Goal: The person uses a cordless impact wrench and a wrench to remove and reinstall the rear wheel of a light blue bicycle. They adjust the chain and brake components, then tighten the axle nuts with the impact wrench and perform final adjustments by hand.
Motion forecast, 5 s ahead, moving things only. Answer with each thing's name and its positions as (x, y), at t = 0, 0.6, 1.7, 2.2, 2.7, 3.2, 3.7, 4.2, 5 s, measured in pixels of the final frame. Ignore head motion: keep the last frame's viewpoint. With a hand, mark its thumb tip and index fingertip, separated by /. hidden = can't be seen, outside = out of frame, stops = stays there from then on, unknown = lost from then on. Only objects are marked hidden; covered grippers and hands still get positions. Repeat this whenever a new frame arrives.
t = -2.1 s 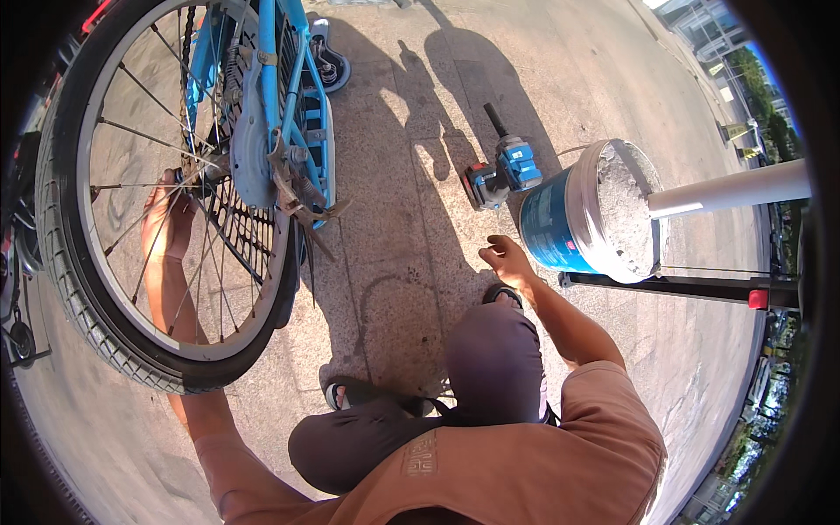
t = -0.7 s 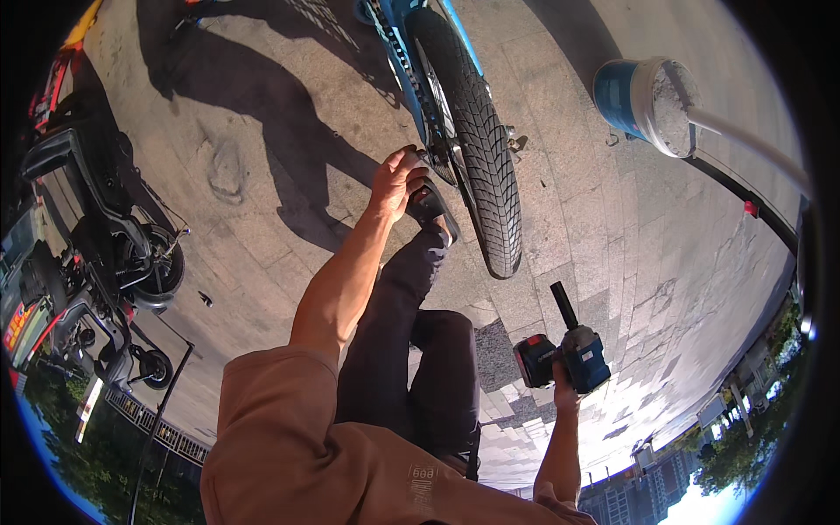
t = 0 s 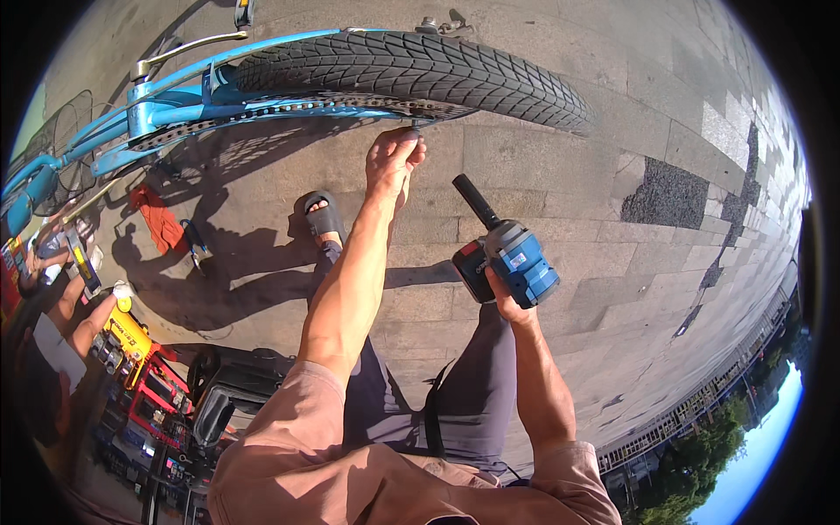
blue cordless impact wrench: (512, 262) (408, 211) (422, 196) (426, 190) (422, 194) (418, 195) (415, 195) (417, 212) (664, 157)
small metal axle nut: (416, 130) hidden (373, 189) (373, 189) (373, 189) (373, 189) (373, 189) hidden hidden
left hand: (409, 133)/(412, 131) (399, 120)/(417, 116) (388, 104)/(404, 110) (383, 99)/(379, 102) (384, 98)/(378, 101) (383, 98)/(378, 100) (394, 138)/(409, 144) (422, 227)/(408, 196) (390, 137)/(410, 134)
right hand: (490, 269)/(493, 257) (386, 201)/(396, 191) (415, 184)/(425, 174) (414, 174)/(423, 163) (423, 181)/(426, 166) (414, 183)/(422, 174) (416, 188)/(431, 173) (414, 219)/(430, 192) (644, 175)/(640, 164)

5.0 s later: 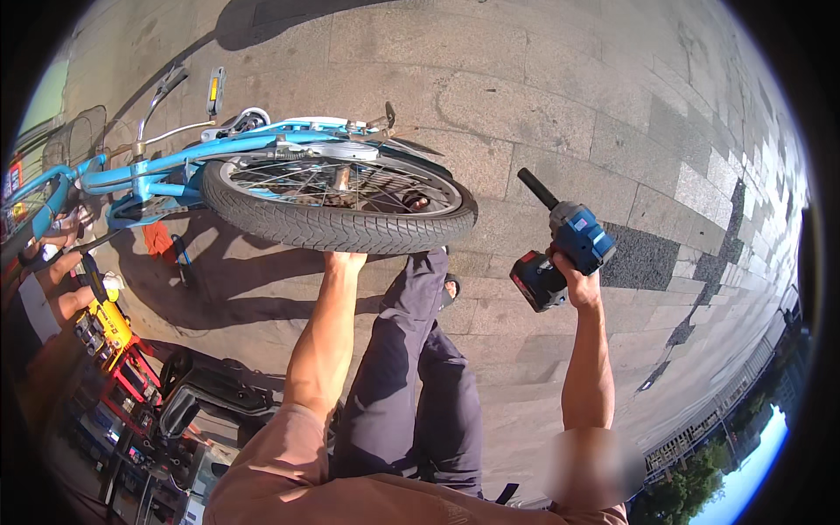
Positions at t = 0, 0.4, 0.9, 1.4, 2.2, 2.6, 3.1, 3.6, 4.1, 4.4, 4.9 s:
blue cordless impact wrench: (570, 243) (434, 71) (383, 54) (377, 61) (373, 56) (421, 35) (559, 147) (470, 293) (360, 279) (351, 273) (352, 261)
left hand: (329, 210)/(345, 209) (339, 225)/(348, 225) (355, 240)/(361, 233) (350, 229)/(358, 221) (353, 233)/(360, 225) (351, 230)/(358, 223) (347, 230)/(354, 228) (325, 218)/(325, 210) (328, 205)/(338, 206) (332, 201)/(346, 203) (332, 202)/(346, 204)
right hand: (550, 258)/(549, 246) (445, 101)/(444, 102) (419, 69)/(421, 75) (412, 64)/(413, 73) (418, 59)/(414, 70) (467, 45)/(457, 55) (572, 177)/(562, 165) (470, 306)/(467, 293) (358, 267)/(359, 258) (339, 263)/(346, 256) (332, 247)/(335, 244)

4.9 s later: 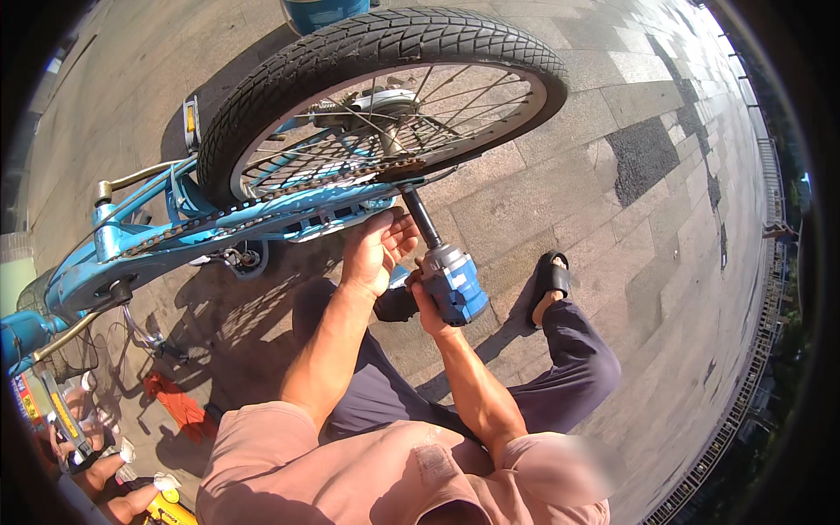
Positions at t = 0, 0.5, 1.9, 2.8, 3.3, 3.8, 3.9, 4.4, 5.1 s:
blue cordless impact wrench: (446, 281) (439, 278) (436, 302) (484, 273) (468, 279) stops
left hand: (387, 212)/(402, 211) (410, 202)/(424, 199) (404, 191)/(423, 197) (406, 214)/(412, 211) (409, 207)/(410, 205) (384, 199)/(410, 196) (383, 200)/(407, 198) (357, 249)/(361, 253) (364, 258)/(366, 260)
right hand: (410, 284)/(412, 278) (408, 278)/(411, 261) (414, 297)/(415, 286) (479, 284)/(492, 270) (461, 290)/(473, 268) (456, 251)/(467, 233) (451, 225)/(454, 216) (410, 191)/(406, 202) (410, 309)/(420, 304)

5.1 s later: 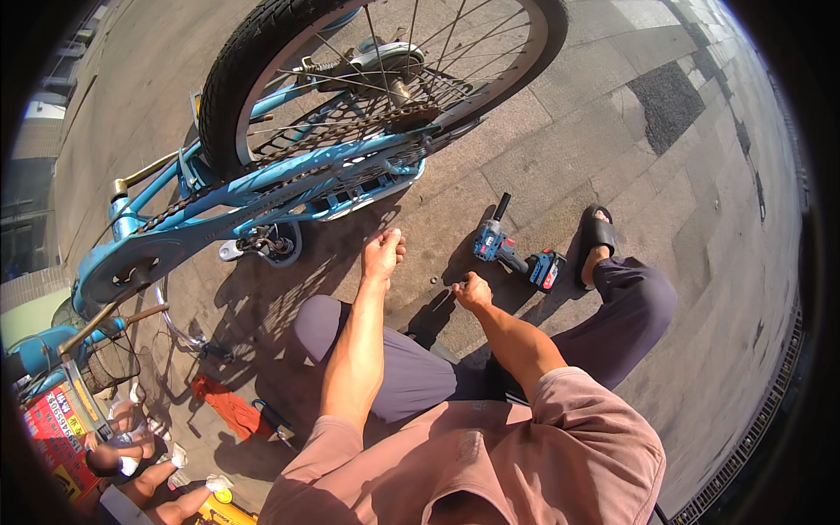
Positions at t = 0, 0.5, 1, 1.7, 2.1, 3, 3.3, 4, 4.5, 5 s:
left hand: (398, 229)/(400, 232) (398, 197)/(402, 191) (407, 167)/(410, 162) (391, 214)/(390, 219) (428, 235)/(439, 232) (557, 210)/(561, 212) (577, 153)/(573, 156) (497, 19)/(503, 51) (402, 59)/(418, 77) (415, 57)/(431, 77)
right hand: (453, 280)/(463, 274) (439, 149)/(439, 137) (443, 164)/(437, 149) (698, 201)/(686, 191) (633, 85)/(619, 85) (396, 77)/(389, 91) (377, 80)/(380, 95) (397, 72)/(400, 87) (402, 70)/(401, 82) (399, 69)/(402, 81)

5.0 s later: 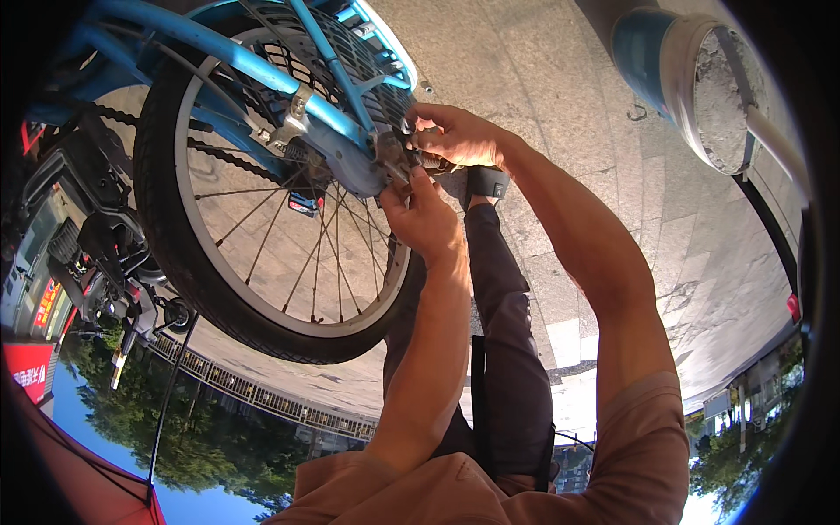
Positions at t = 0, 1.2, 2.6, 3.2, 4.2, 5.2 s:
bicycle rear wheel: (289, 184) (289, 184) (289, 184) (375, 155) (306, 181) (85, 293)
metal kickstand bracket: (398, 157) (521, 162) (574, 99) stops
bicycle chain: (210, 150) (210, 150) (210, 150) (210, 150) hidden (88, 67)
left hand: (418, 167)/(404, 170) (524, 187)/(504, 172) (271, 235)/(280, 223) (292, 147)/(312, 153) (290, 152)/(302, 140) (80, 78)/(72, 56)
right hand: (416, 141)/(409, 137) (541, 190)/(537, 177) (202, 15)/(216, 5) (435, 119)/(442, 153) (408, 133)/(405, 154) (116, 92)/(129, 65)

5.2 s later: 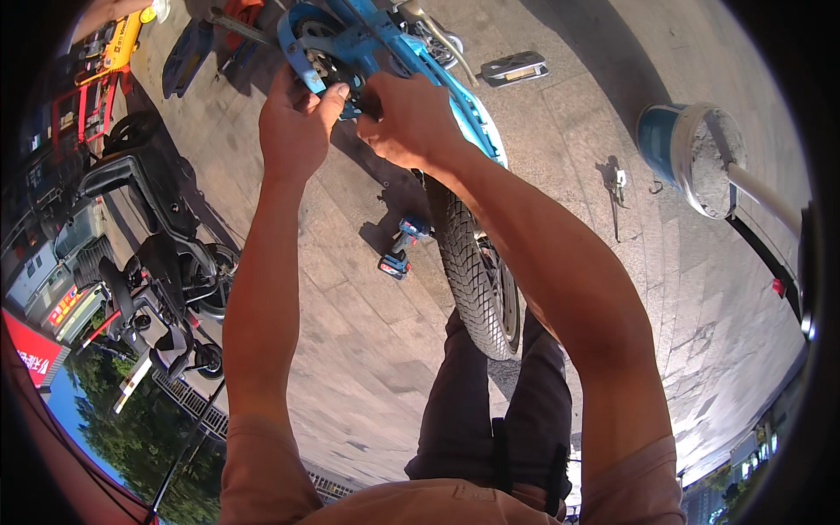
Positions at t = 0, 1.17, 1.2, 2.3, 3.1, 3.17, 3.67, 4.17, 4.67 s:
bicycle chain: (344, 81) (351, 89) (350, 89) (343, 80) (379, 108) (379, 108) (379, 108) (424, 169) (459, 220)
left hand: (342, 86)/(320, 57) (344, 84)/(306, 53) (344, 83)/(306, 52) (340, 84)/(301, 55) (382, 196)/(382, 187) (390, 198)/(392, 189) (403, 155)/(401, 144) (406, 120)/(405, 124) (462, 233)/(461, 223)
right hand: (367, 120)/(374, 104) (362, 109)/(369, 83) (365, 110)/(372, 83) (361, 103)/(374, 75) (486, 101)/(487, 92) (488, 100)/(488, 90) (559, 184)/(556, 178) (474, 33)/(471, 35) (584, 308)/(583, 305)

